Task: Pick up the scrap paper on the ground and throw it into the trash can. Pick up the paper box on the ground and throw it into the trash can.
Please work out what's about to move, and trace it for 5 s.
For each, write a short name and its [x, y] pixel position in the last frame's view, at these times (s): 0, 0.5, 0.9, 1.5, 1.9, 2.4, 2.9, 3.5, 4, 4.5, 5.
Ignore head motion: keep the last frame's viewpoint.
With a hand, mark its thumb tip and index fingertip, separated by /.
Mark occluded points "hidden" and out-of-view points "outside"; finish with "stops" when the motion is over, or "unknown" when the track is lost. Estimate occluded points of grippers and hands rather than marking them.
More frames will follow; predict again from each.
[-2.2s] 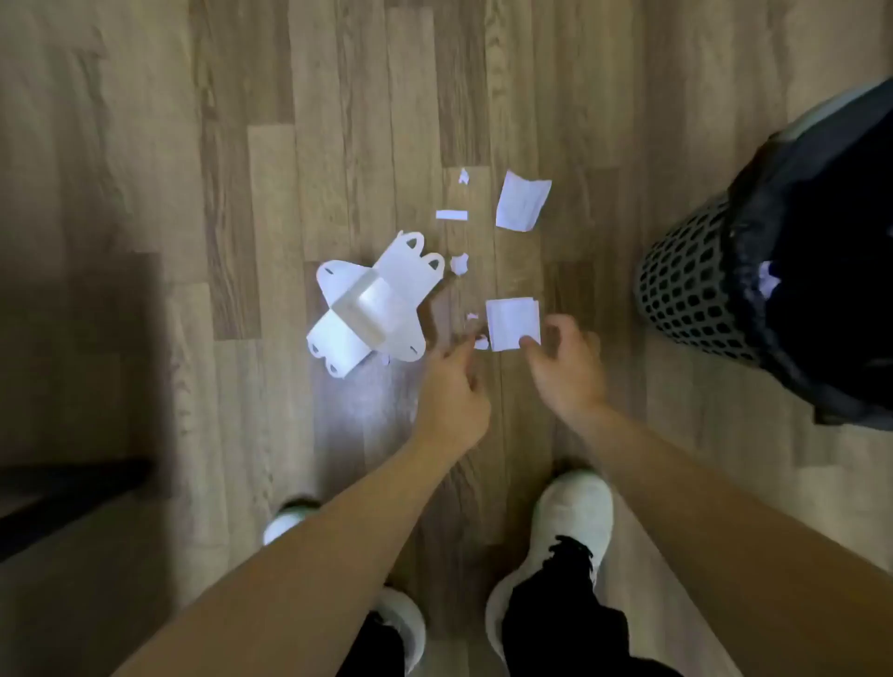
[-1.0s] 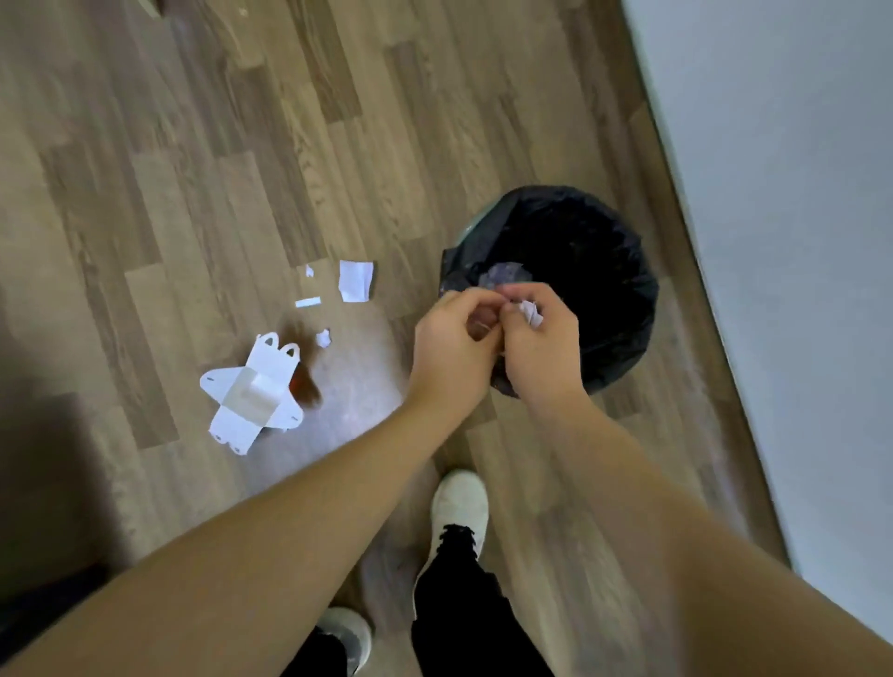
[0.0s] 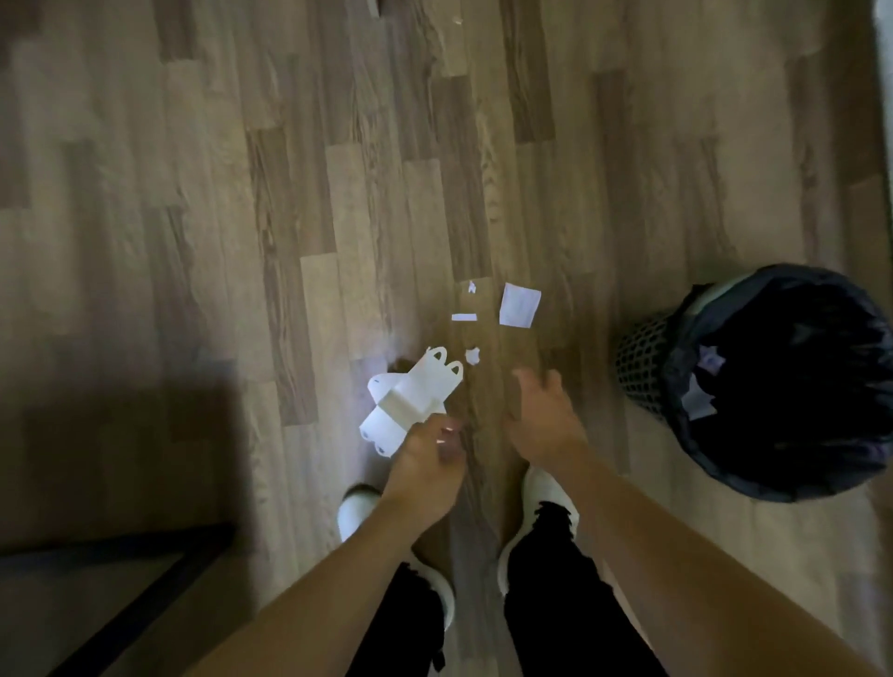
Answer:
creased white paper sheet: [519, 306] [516, 301] [523, 315] [488, 342] [492, 339] [492, 341] [534, 389] [770, 377] [696, 387] stops
crumpled white paper scrap: [473, 356] [473, 356] [473, 356] [483, 341] [493, 347] [509, 358] [533, 373] [809, 361] hidden hidden hidden
left hand: [457, 449]/[462, 428] [478, 365]/[486, 289] [482, 348]/[479, 307] [474, 336]/[476, 340] [477, 337]/[484, 336] [473, 343]/[480, 346] [528, 381]/[530, 373] [810, 398]/[791, 352] [632, 527]/[646, 526] [466, 512]/[472, 500] [382, 486]/[385, 461]
right hand: [501, 416]/[514, 371] [494, 332]/[506, 296] [516, 340]/[527, 313] [488, 359]/[485, 337] [489, 354]/[491, 329] [489, 356]/[493, 331] [542, 378]/[534, 378] [830, 394]/[848, 343] [697, 513]/[681, 487] [474, 499]/[468, 498] [424, 422]/[434, 425]

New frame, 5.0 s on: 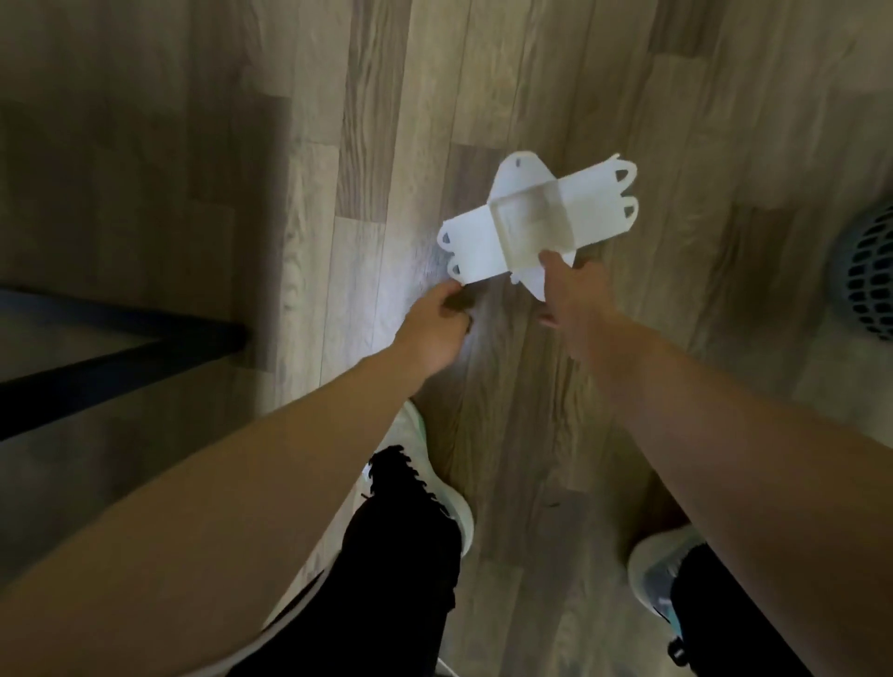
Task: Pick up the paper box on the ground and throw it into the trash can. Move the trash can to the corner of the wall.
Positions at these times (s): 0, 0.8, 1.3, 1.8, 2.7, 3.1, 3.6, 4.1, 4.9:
unfolded white paper box: [533, 225] [646, 266] outside outside outside stops
mesh trash can with black liner: [865, 272] [865, 272] [865, 272] [865, 272] [871, 281] outside hidden outside outside
left hand: [465, 317]/[473, 291] [527, 294]/[535, 289] [813, 276]/[875, 273] outside outside unknown
right hand: [545, 250]/[549, 265] [662, 296]/[669, 284] outside outside outside unknown

